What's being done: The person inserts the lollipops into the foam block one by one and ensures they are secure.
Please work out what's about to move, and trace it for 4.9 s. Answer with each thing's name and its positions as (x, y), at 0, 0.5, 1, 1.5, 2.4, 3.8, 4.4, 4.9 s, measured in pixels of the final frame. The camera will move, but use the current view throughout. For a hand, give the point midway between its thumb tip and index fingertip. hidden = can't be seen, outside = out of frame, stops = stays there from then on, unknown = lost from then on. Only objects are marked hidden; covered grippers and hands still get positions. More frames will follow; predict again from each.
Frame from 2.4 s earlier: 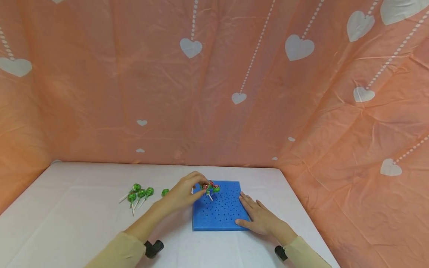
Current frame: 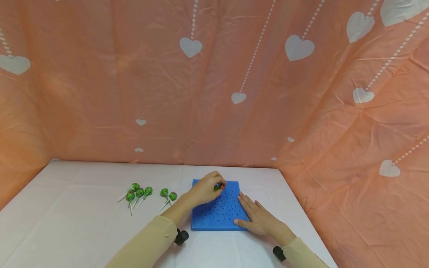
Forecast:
left hand: (222, 189) (221, 190) (223, 187) (213, 175) (169, 176) (162, 192) stops

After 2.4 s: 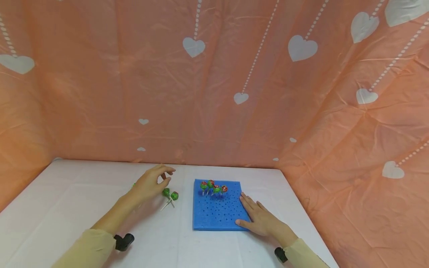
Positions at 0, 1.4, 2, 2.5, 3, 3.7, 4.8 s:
green and red wrapped lollipop: (166, 192) (166, 192) (166, 191) (166, 188) (168, 185) (179, 182) (206, 186)
left hand: (171, 175) (164, 192) (164, 192) (163, 190) (166, 186) (177, 183) (204, 186)

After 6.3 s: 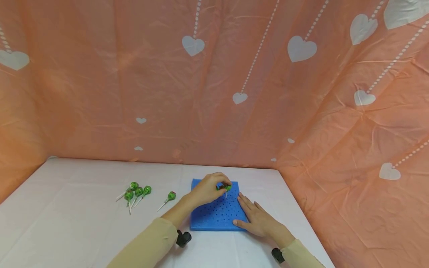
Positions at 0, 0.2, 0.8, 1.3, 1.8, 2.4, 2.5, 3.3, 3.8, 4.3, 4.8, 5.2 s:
left hand: (227, 188) (227, 188) (228, 189) (228, 189) (227, 189) (227, 191) (227, 191) (227, 188) (217, 186) (196, 183) (177, 185) (172, 193)

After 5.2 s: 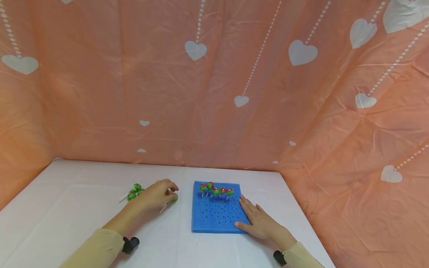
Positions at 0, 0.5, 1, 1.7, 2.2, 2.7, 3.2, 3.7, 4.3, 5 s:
green and red wrapped lollipop: (174, 198) (174, 197) (175, 196) (176, 191) (180, 188) (187, 187) (197, 189) (204, 190) (207, 193) (208, 197)
left hand: (174, 194) (174, 198) (175, 197) (175, 193) (179, 190) (186, 189) (196, 191) (204, 192) (207, 195) (208, 198)

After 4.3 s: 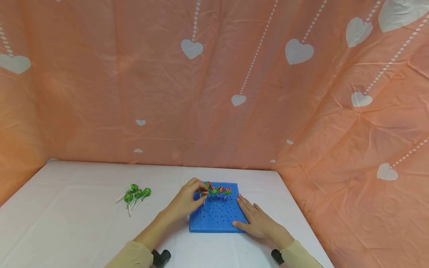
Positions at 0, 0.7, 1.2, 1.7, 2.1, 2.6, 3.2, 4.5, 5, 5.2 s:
green and red wrapped lollipop: (134, 188) (134, 188) (134, 188) (134, 188) (134, 188) (134, 188) (134, 188) (134, 186) (135, 178) (137, 175)
left hand: (205, 195) (205, 198) (205, 196) (193, 188) (176, 183) (149, 179) (133, 184) (134, 188) (135, 179) (137, 174)

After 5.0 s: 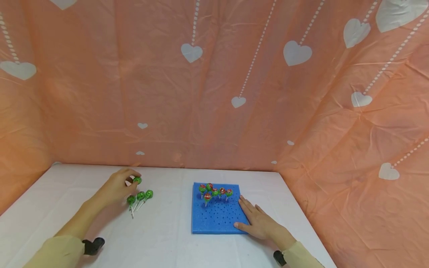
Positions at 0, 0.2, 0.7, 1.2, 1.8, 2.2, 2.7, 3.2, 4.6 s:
green and red wrapped lollipop: (137, 180) (139, 177) (149, 175) (167, 179) (189, 188) (202, 191) (212, 195) (212, 196) (212, 199)
left hand: (137, 181) (139, 176) (148, 175) (165, 180) (189, 188) (201, 192) (213, 196) (213, 197) (213, 200)

